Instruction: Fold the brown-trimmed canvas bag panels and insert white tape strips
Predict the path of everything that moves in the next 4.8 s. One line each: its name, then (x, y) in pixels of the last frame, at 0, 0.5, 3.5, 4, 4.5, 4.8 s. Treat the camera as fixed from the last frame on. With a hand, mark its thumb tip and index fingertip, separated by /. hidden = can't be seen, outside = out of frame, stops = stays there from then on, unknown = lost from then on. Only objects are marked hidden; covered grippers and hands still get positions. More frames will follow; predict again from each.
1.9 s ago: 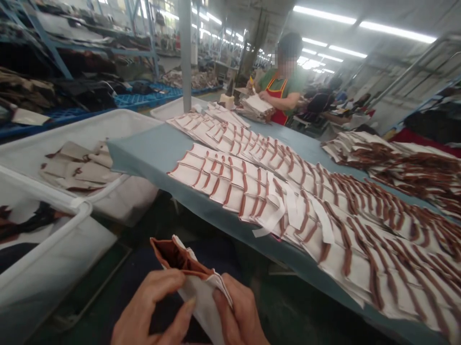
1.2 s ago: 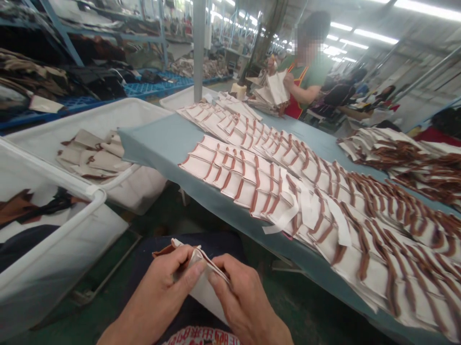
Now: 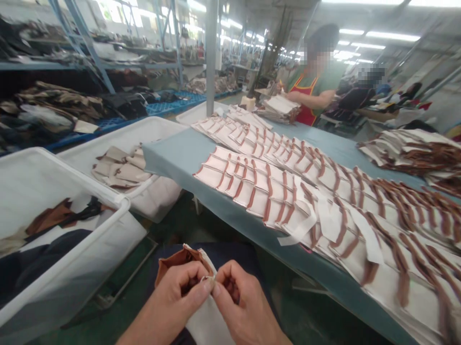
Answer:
brown-trimmed canvas bag: (200, 302) (186, 287) hidden (228, 235) (239, 291) (215, 282)
white tape strip: (304, 198) (304, 198) (303, 180) (278, 168) (246, 257) (240, 261)
left hand: (216, 278)/(201, 301) (201, 276)/(191, 306) unknown
right hand: (208, 282)/(215, 294) (197, 290)/(205, 302) (298, 171)/(302, 174) (301, 172)/(284, 174) (265, 276)/(261, 286) (257, 273)/(251, 277)

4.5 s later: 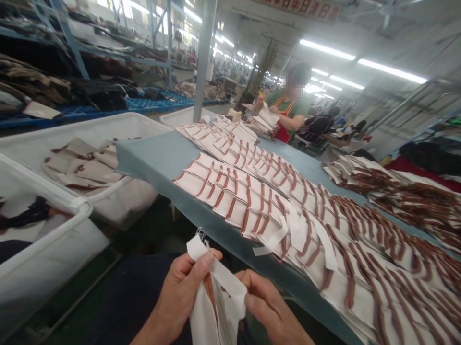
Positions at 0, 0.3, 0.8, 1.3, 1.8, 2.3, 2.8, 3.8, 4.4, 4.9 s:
brown-trimmed canvas bag: (212, 311) (187, 303) (196, 311) (187, 315) (183, 326) (183, 330) (188, 333) (174, 324) (165, 318) (167, 313)
white tape strip: (222, 274) (219, 277) (228, 284) (211, 274) (199, 283) (203, 276) (228, 274) (196, 319) (184, 316) (193, 309)
left hand: (211, 253)/(218, 257) (210, 266)/(215, 276) (213, 276)/(217, 287) (200, 275)/(204, 290) (194, 289)/(198, 311) (197, 281)/(198, 305) (199, 287)/(190, 282) (184, 305)/(196, 315) (173, 297)/(188, 307) (179, 303)/(191, 312)
right hand: (239, 292)/(235, 303) (231, 289)/(226, 293) (227, 272)/(225, 260) (210, 283)/(199, 275) (199, 280)/(198, 269) (202, 276)/(190, 262) (221, 255)/(205, 262) (194, 304)/(194, 323) (186, 297)/(187, 314) (187, 295)/(193, 304)

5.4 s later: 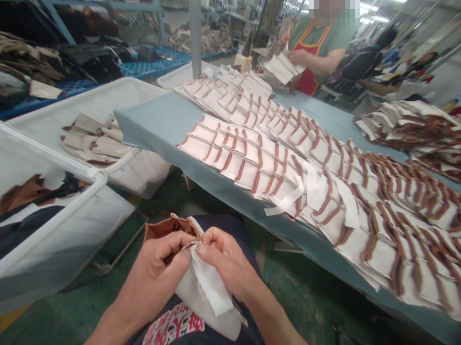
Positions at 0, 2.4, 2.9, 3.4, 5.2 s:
brown-trimmed canvas bag: (194, 278) (217, 279) (200, 275) (197, 293) (200, 306)
white tape strip: (211, 283) (205, 298) (177, 313) (123, 340) hidden
left hand: (192, 247)/(202, 258) (207, 247)/(180, 271) unknown
right hand: (193, 247)/(204, 254) (217, 252)/(212, 256) (219, 272)/(234, 258) (183, 281)/(206, 270) (186, 298)/(208, 290)

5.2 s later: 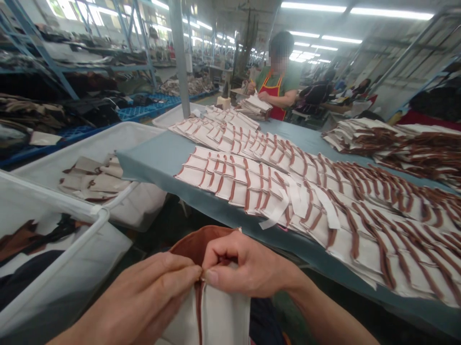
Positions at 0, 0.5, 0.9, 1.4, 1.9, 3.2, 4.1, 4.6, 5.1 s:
brown-trimmed canvas bag: (209, 297) (193, 303) (197, 292) (216, 296) (222, 292) (218, 285) (188, 306) (186, 313) (202, 305)
left hand: (173, 288)/(198, 277) (193, 278)/(169, 305) (166, 260)/(150, 290) (192, 257)/(196, 270) (207, 261)/(209, 273) (203, 261)/(200, 277) (177, 278)/(165, 297) (175, 277)/(180, 294) (175, 281)/(199, 283)
right hand: (198, 288)/(214, 285) (191, 281)/(198, 292) (215, 263)/(226, 261) (210, 270)/(213, 274) (220, 261)/(225, 263) (213, 258)/(215, 262) (200, 263)/(195, 272) (192, 277)/(192, 283) (200, 287)/(203, 282)

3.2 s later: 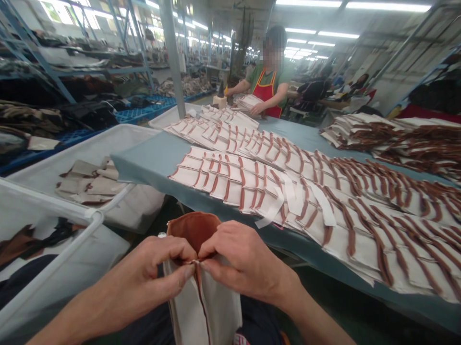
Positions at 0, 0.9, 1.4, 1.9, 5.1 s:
brown-trimmed canvas bag: (203, 287) (172, 310) (168, 318) (186, 309) (184, 299)
left hand: (189, 263)/(186, 280) (163, 281)/(150, 301) (158, 281)/(163, 298) (159, 285)/(185, 286) unknown
right hand: (198, 261)/(200, 264) (186, 265)/(181, 275) (176, 280)/(176, 287) (183, 291)/(187, 285) (187, 302)/(213, 292)

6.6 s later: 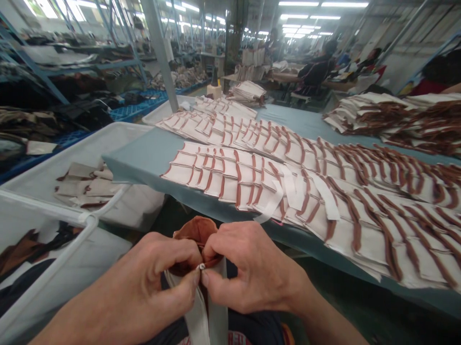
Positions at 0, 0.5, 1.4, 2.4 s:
brown-trimmed canvas bag: (200, 287) (194, 293) (169, 298) (168, 318)
left hand: (188, 271)/(187, 289) (194, 271)/(191, 290) (174, 285)/(164, 298) (172, 291)/(168, 314)
right hand: (207, 272)/(214, 275) (202, 271)/(212, 276) (173, 289)/(194, 288) (180, 293)/(182, 297)

